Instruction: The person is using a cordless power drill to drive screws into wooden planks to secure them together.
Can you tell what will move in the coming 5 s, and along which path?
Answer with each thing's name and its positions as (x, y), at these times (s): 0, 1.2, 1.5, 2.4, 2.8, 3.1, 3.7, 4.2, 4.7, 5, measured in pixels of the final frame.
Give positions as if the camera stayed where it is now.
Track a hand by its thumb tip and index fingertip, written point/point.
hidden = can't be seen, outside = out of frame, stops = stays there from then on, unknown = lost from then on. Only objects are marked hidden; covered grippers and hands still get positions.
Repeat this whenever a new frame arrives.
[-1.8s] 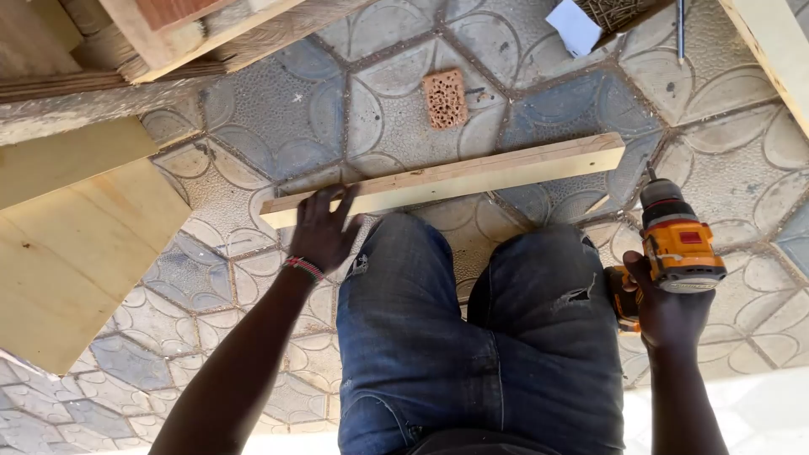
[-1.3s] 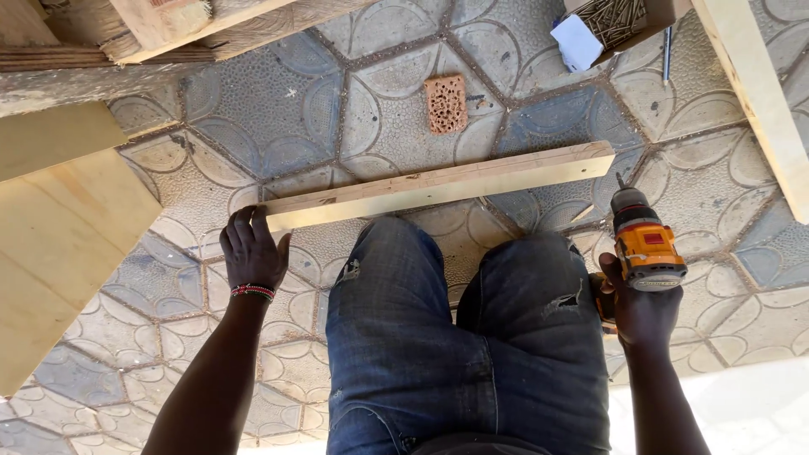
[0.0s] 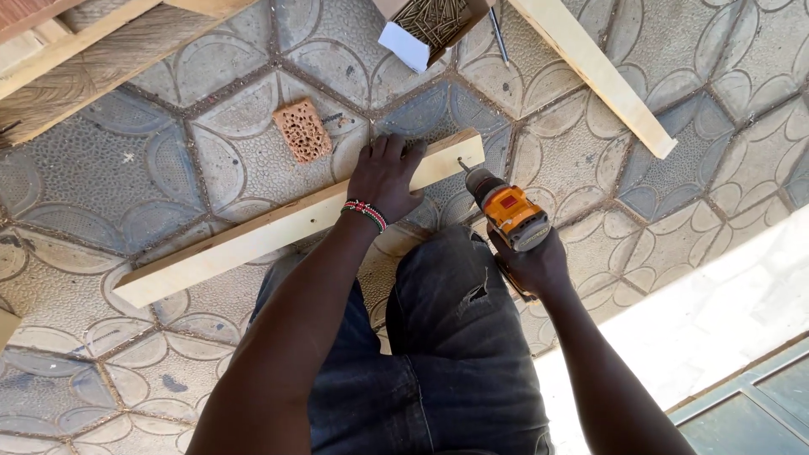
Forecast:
orange and black cordless drill: (508, 212) (503, 203) (505, 202) (510, 199) (513, 200) (515, 200) (520, 202) (531, 198) stops
pale layered wooden plank with screw holes: (307, 217) (294, 218) (293, 217) (287, 219) stops
left hand: (416, 191)/(420, 148) (431, 188)/(423, 152) (430, 190)/(423, 153) (427, 186)/(423, 151) (426, 186)/(425, 153) (425, 185)/(424, 160) (424, 173)/(422, 159) stops
right hand: (484, 239)/(500, 232) (484, 224)/(500, 234) (485, 224)/(501, 234) (489, 223)/(504, 233) (492, 223)/(508, 233) (493, 225)/(509, 235) (498, 226)/(514, 238) (507, 231)/(519, 242) (500, 231)/(509, 238) (504, 229)/(512, 239)

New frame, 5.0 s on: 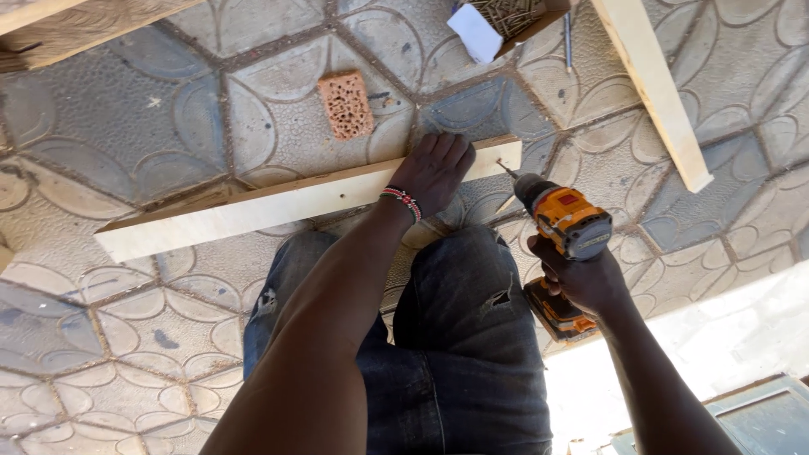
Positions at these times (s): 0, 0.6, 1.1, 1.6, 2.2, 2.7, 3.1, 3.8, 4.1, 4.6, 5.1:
orange and black cordless drill: (565, 217) (565, 217) (563, 220) (569, 235) (567, 228) (570, 233) stops
pale layered wooden plank with screw holes: (313, 198) (310, 204) (330, 197) (330, 197) (328, 201) (332, 200) (334, 200) (333, 199) (310, 199) stops
left hand: (461, 166)/(461, 154) (497, 183)/(484, 153) (520, 157)/(536, 159) (522, 178)/(544, 184) (288, 206)/(249, 167) (170, 247)/(153, 215) (171, 244)/(157, 215) (179, 245)/(147, 217) (298, 228)/(280, 201) (519, 167)/(537, 175) (506, 171)/(531, 169)
right hand: (532, 244)/(538, 255) (529, 240)/(538, 256) (528, 245)/(543, 236) (532, 257)/(547, 278) (530, 249)/(544, 268) (533, 255)/(548, 265) (535, 256)/(541, 267) (532, 253)/(545, 262) (527, 250)/(542, 270) (526, 252)/(537, 278) (531, 252)/(540, 281)

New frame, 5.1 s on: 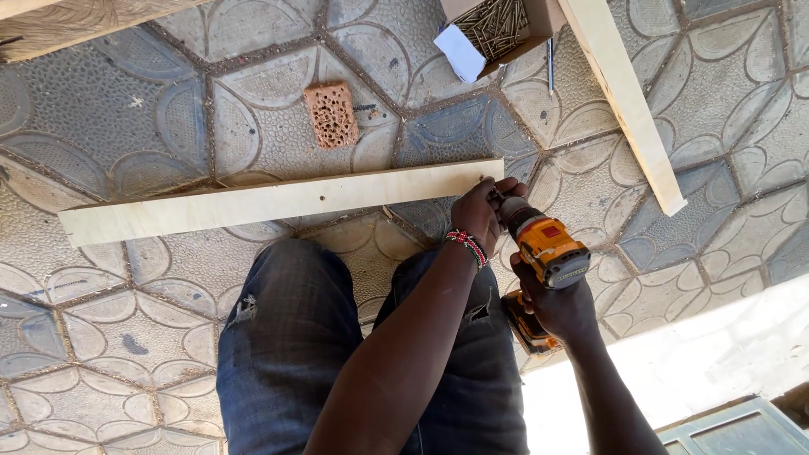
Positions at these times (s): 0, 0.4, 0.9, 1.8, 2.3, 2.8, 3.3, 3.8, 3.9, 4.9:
orange and black cordless drill: (547, 245) (550, 256) (563, 287) (525, 303) (609, 219) (545, 220) (561, 210) stops
pale layered wooden plank with screw holes: (293, 200) (293, 200) (293, 200) (297, 193) (244, 253) (181, 249) (597, 91) (360, 170) (338, 192) (282, 202)
long brass screw: (484, 181) (485, 184) (479, 195) (396, 258) (312, 323) (362, 397) (351, 176) (347, 82) (341, 90) (310, 138)
left hand: (491, 180)/(515, 179) (498, 187)/(524, 188) (495, 202)/(523, 217) (239, 234)/(245, 228) (302, 297)/(265, 289) (375, 372)/(313, 305) unknown
right hand: (512, 261)/(520, 290) (513, 274)/(521, 288) (513, 303)/(526, 302) (500, 329)/(501, 314) (584, 249)/(617, 228) (562, 208)/(577, 180) (565, 131)/(571, 58) (343, 221)/(346, 196) (426, 206)/(451, 172) (445, 170)/(452, 131)

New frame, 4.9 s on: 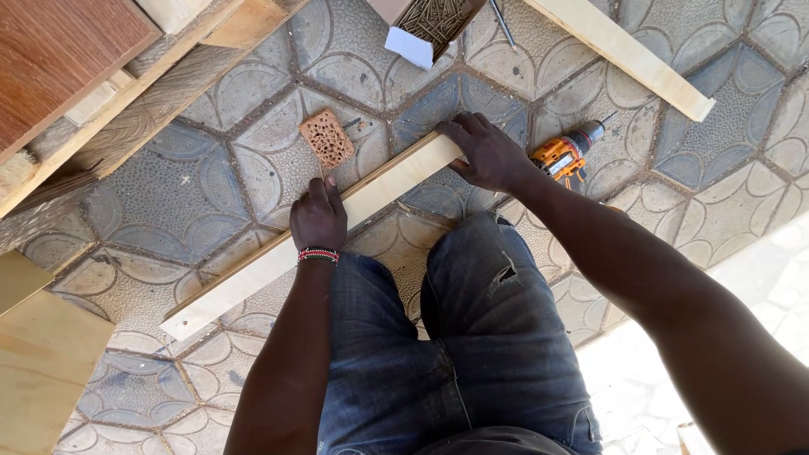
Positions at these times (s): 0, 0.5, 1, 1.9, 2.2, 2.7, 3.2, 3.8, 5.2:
orange and black cordless drill: (565, 157) (565, 157) (565, 157) (565, 157) (565, 157) (561, 161) (569, 163) (498, 226) (493, 234)
long brass screw: (324, 172) (356, 178) (375, 165) (407, 180) (421, 183) (415, 178) (420, 179) stops
left hand: (330, 179)/(327, 194) (363, 190)/(370, 193) (378, 175)/(377, 205) (410, 178)/(416, 164) (419, 185)/(421, 174) (416, 191)/(426, 181) (418, 190)/(427, 179) (417, 187)/(423, 177) (425, 193)/(433, 176)
right hand: (443, 160)/(437, 125) (446, 162)/(433, 120) (448, 165)/(435, 126) (452, 162)/(439, 131) (457, 160)/(440, 131) (530, 157)/(561, 119) (544, 185)/(573, 152) (506, 253)/(497, 231) (489, 261)/(481, 232)

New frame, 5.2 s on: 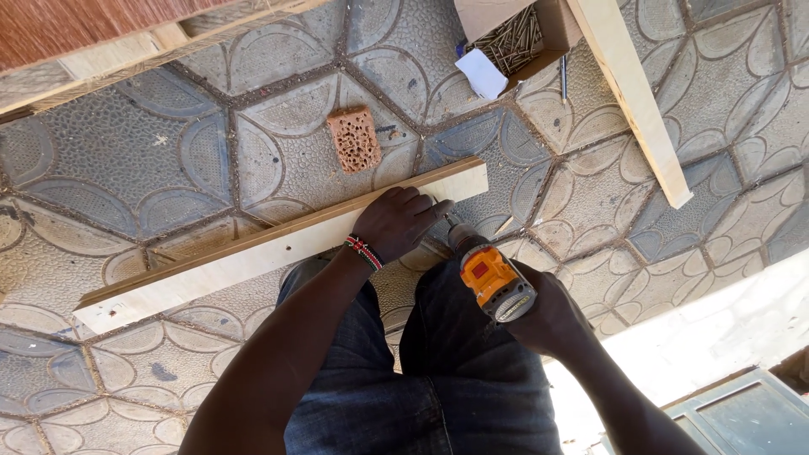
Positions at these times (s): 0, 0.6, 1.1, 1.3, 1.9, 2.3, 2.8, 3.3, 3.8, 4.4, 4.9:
orange and black cordless drill: (490, 276) (489, 275) (488, 272) (484, 270) (479, 269) (475, 266) (464, 268) (461, 265) (479, 255) (488, 246) (477, 240)
pale layered wooden plank with screw holes: (293, 243) (290, 243) (287, 243) (288, 242) (288, 243) (287, 241) (285, 241) (286, 239) (291, 239) (313, 225) (313, 225)
left hand: (436, 220)/(449, 205) (433, 221)/(448, 204) (432, 221)/(447, 203) (431, 219)/(446, 201) (429, 216)/(446, 200) (430, 215)/(447, 198) (431, 215)/(448, 195) (432, 215)/(448, 181) (426, 220)/(444, 181) (514, 222)/(525, 211) (499, 219)/(514, 221)
right hand: (498, 314)/(490, 279) (497, 308)/(497, 297) (497, 304)/(497, 294) (490, 303)/(485, 277) (484, 303)/(480, 257) (477, 295)/(473, 263) (460, 285)/(467, 263) (460, 285)/(467, 261) (479, 288)/(481, 258) (472, 284)/(475, 259) (472, 268)/(481, 256)

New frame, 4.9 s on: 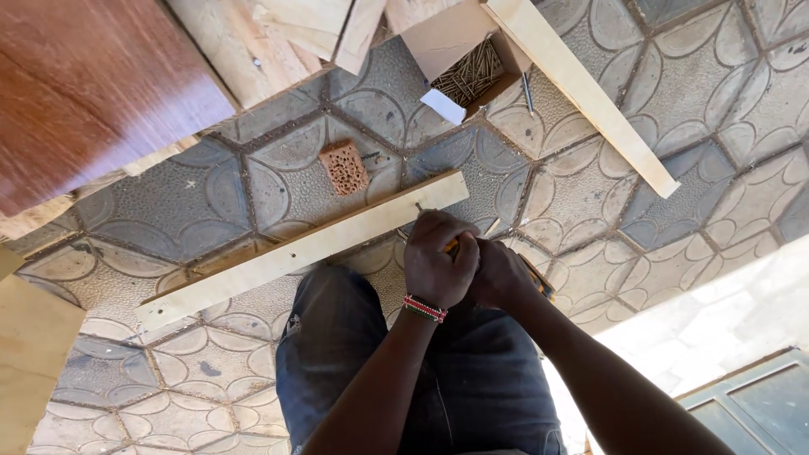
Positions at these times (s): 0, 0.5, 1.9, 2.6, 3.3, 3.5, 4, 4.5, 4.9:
pale layered wooden plank with screw holes: (307, 248) (294, 250) (291, 254) (289, 251) (283, 253) stops
left hand: (464, 232)/(477, 233) (359, 222)/(340, 207) (276, 240)/(278, 252) stops
right hand: (456, 271)/(466, 258) (455, 275)/(459, 237) (467, 276)/(462, 252) (465, 279)/(462, 259) stops

